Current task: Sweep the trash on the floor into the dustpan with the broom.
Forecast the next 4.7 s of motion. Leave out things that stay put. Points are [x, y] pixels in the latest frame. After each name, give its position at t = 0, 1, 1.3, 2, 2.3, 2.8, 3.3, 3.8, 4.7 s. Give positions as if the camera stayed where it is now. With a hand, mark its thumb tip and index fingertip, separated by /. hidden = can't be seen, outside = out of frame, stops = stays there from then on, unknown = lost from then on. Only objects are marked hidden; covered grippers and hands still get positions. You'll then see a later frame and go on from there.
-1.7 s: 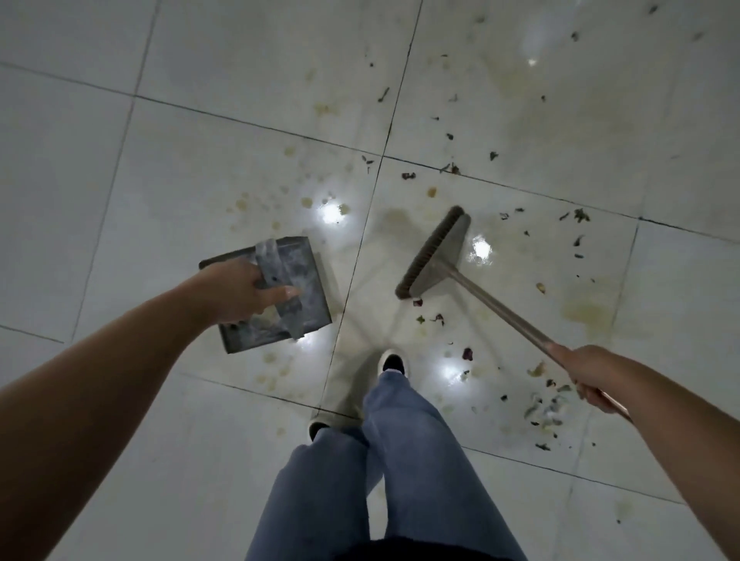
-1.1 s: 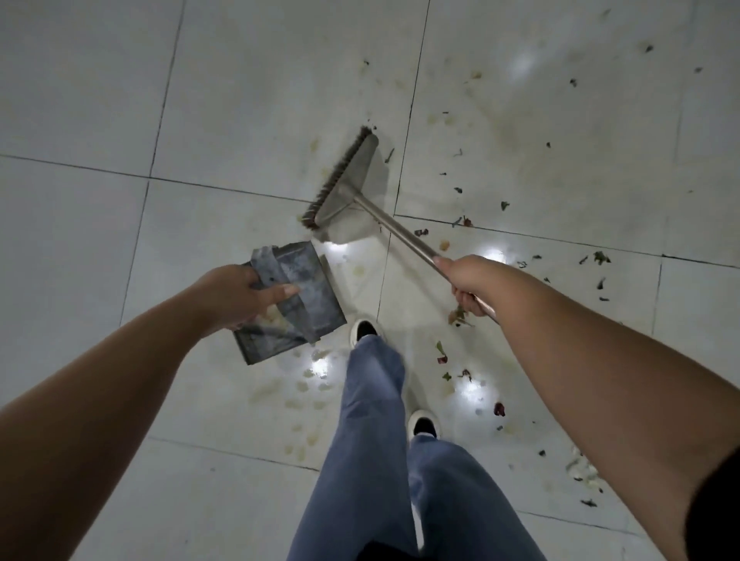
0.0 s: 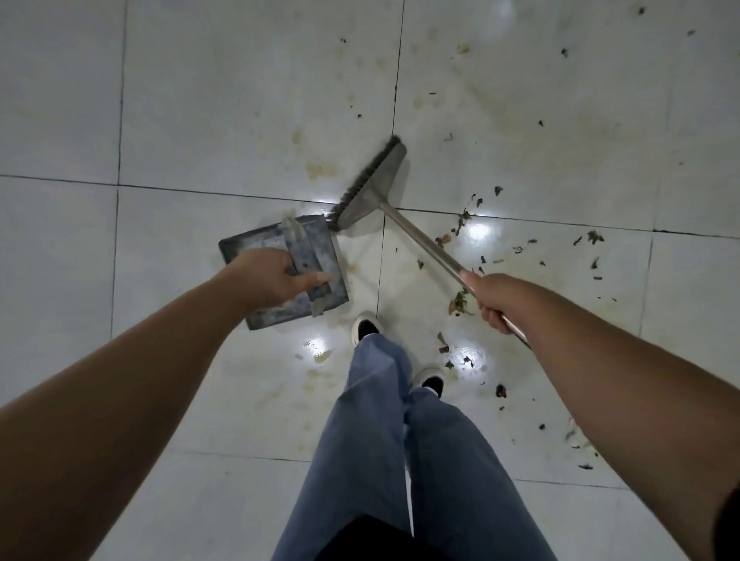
grey broom with metal handle: [386, 207] [492, 309] [493, 339] [468, 402] [551, 438] [686, 467] [686, 489] outside outside
grey long-handled dustpan: [289, 272] [409, 364] [374, 394] [379, 411] [434, 411] [588, 469] [670, 456] [685, 424] [356, 15]
vegetable scraps and peels: [480, 289] [480, 289] [480, 289] [480, 289] [530, 326] [592, 362] [587, 365] [576, 349] [576, 349]
left hand: [327, 271]/[292, 284] [428, 367]/[389, 379] [414, 390]/[371, 396] [418, 425]/[370, 419] [468, 430]/[413, 413] [616, 469]/[562, 459] [684, 469]/[642, 452] [729, 402]/[660, 383] outside
right hand: [457, 271]/[477, 313] [549, 386]/[557, 428] [577, 427]/[579, 448] [554, 481]/[567, 507] [643, 521]/outside outside outside outside [596, 48]/[636, 81]

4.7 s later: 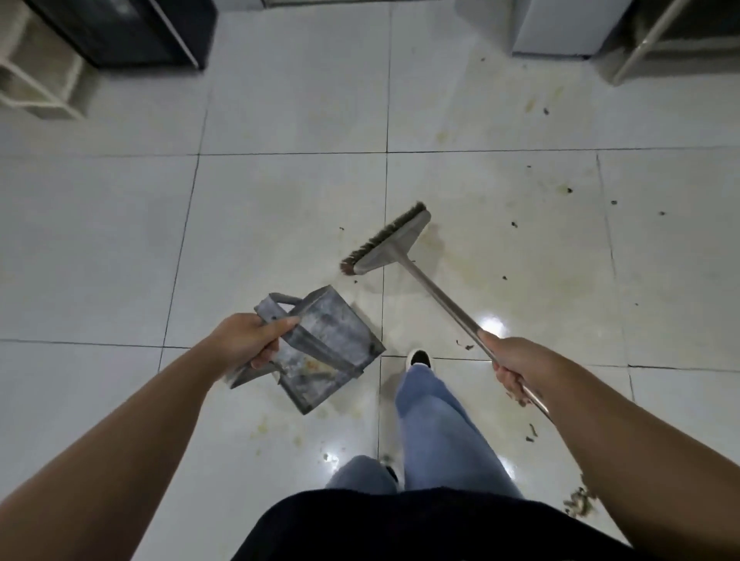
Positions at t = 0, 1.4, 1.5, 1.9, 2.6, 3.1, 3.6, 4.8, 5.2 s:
grey broom with metal handle: [405, 260] [376, 242] [358, 230] [362, 237] [464, 236] [474, 214] [479, 168] outside outside
grey long-handled dustpan: [318, 349] [246, 233] [251, 233] [288, 243] [390, 223] [392, 192] [399, 126] outside outside
left hand: [297, 317]/[273, 349] [251, 231]/[230, 241] [258, 233]/[239, 242] [302, 238]/[276, 249] [397, 234]/[373, 234] [405, 197]/[376, 201] [409, 126]/[386, 131] outside outside
right hand: [477, 330]/[497, 366] [449, 287]/[460, 305] [429, 277]/[444, 301] [418, 274]/[436, 291] [524, 303]/[542, 333] [516, 270]/[529, 292] [530, 264]/[533, 269] outside/[486, 3] outside

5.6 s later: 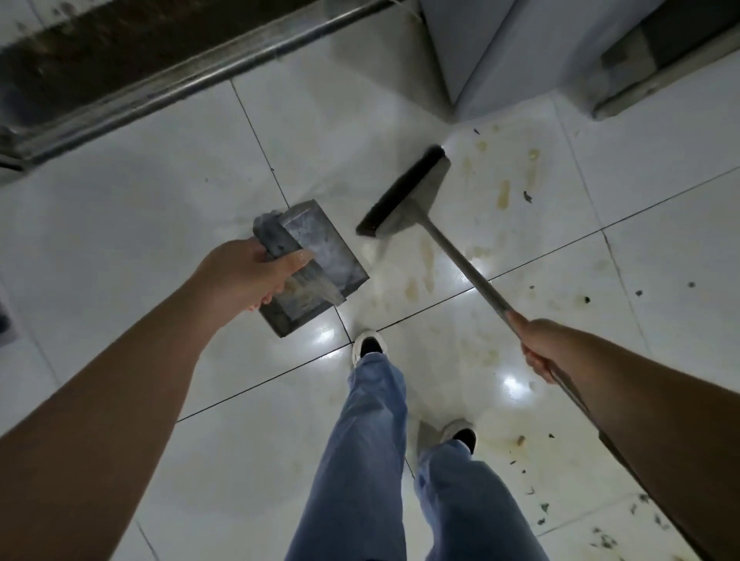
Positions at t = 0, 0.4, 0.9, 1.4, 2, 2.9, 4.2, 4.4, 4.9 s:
grey broom with metal handle: [425, 222] [461, 231] [545, 225] [636, 244] [662, 306] [611, 282] [655, 373] [720, 391] [671, 322]
grey long-handled dustpan: [310, 267] [358, 252] [435, 271] [583, 285] [577, 316] [506, 300] [562, 357] [660, 375] outside
left hand: [309, 245]/[278, 286] [371, 232]/[336, 260] [451, 248]/[411, 272] [588, 277]/[555, 295] [587, 289]/[549, 310] [515, 282]/[467, 301] [562, 319]/[533, 335] [672, 337]/[649, 345] outside/[733, 325]
right hand: [502, 310]/[527, 353] [562, 349]/[584, 387] [627, 313]/[652, 347] [678, 362]/[692, 407] [726, 409]/outside [672, 372]/[695, 409] [723, 484]/outside outside [694, 408]/[691, 444]

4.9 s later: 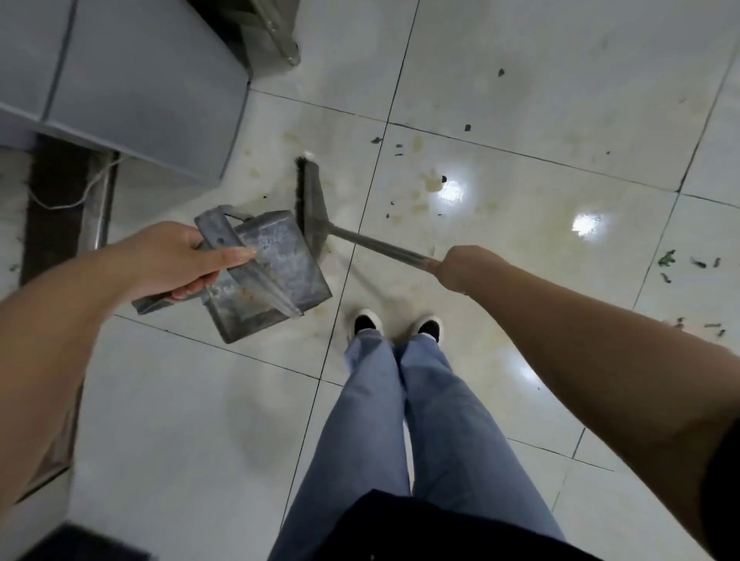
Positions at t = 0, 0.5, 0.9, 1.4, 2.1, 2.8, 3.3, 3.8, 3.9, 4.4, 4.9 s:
grey broom with metal handle: [334, 230] [352, 247] [314, 236] [443, 176] [393, 152] [433, 129] [570, 114] [611, 100] [586, 96] [595, 159] [456, 263]
grey long-handled dustpan: [262, 276] [221, 287] [236, 275] [245, 238] [269, 140] [330, 103] [436, 97] [510, 96] [509, 97] [449, 138] [334, 226]
left hand: [256, 255]/[209, 288] [213, 274]/[186, 311] [234, 267]/[204, 293] [255, 229]/[225, 260] [261, 149]/[221, 168] [325, 108]/[287, 123] [439, 106]/[397, 120] [499, 77]/[453, 91] [502, 85]/[460, 92] [443, 133]/[397, 142] [334, 202]/[284, 205]
right hand: [426, 259]/[452, 283] [472, 253]/[498, 269] [426, 260]/[463, 284] [566, 209]/[611, 233] [497, 191]/[529, 209] [553, 187]/[592, 214] [701, 167]/outside [691, 212]/[729, 255] [648, 200]/[680, 234] [664, 265]/[687, 301] [450, 415]/[439, 427]

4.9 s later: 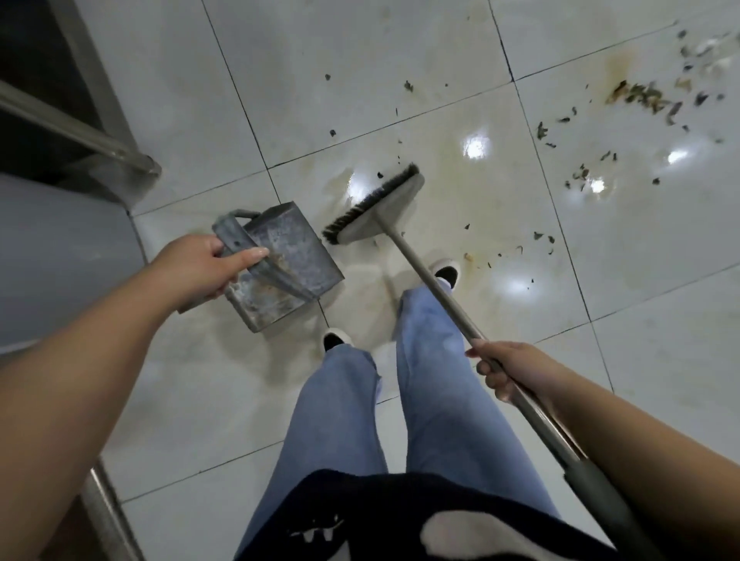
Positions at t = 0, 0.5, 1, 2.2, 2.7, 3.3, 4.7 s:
grey broom with metal handle: [391, 231] [538, 349] [536, 351] [667, 265] [737, 164] [426, 295] [400, 184]
grey long-handled dustpan: [280, 266] [336, 319] [407, 247] [554, 137] [597, 180] [368, 352] [333, 311]
left hand: [267, 248]/[229, 277] [317, 292]/[272, 314] [387, 205]/[330, 217] [562, 128]/[518, 134] [618, 154]/[547, 174] [341, 336]/[324, 393] [322, 303]/[310, 347]
right hand: [468, 344]/[467, 358] [572, 475]/[572, 494] [555, 386]/[564, 390] [682, 306]/[702, 308] outside [488, 323]/[506, 337] [463, 173]/[475, 171]

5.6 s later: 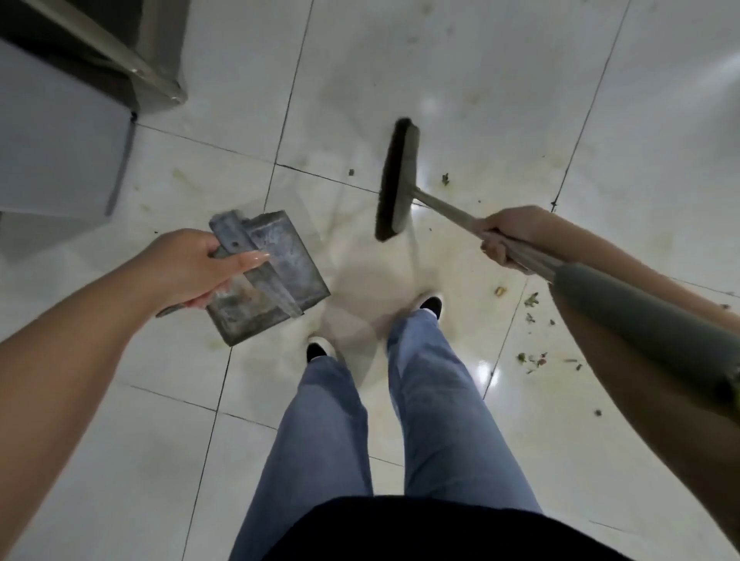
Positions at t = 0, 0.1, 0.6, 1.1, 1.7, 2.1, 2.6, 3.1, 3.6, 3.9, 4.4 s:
grey broom with metal handle: [420, 194] [489, 201] [551, 146] [600, 134] [677, 79] outside outside [671, 309] [611, 321] [593, 350] outside
grey long-handled dustpan: [262, 278] [293, 264] [360, 177] [382, 42] outside [698, 126] [736, 204] [590, 232] [506, 286] [535, 299] [653, 370]
vegetable scraps and peels: [538, 341] [538, 341] [538, 341] [538, 341] [538, 341] [538, 341] [538, 341] [538, 341] [538, 341] [538, 341] outside
left hand: [267, 254]/[224, 283] [290, 237]/[250, 264] [354, 146]/[302, 175] [418, 4]/[362, 19] outside [713, 125]/[661, 108] outside/[687, 187] [613, 219]/[549, 205] [533, 273]/[482, 257] [551, 289]/[509, 278] [664, 375]/[628, 367]
right hand: [476, 227]/[482, 233] [554, 243]/[553, 251] [630, 216]/[621, 221] [658, 187]/[655, 193] [739, 157]/[716, 162] outside outside [692, 373]/[690, 384] [625, 403]/[611, 410] [607, 405]/[607, 418] outside

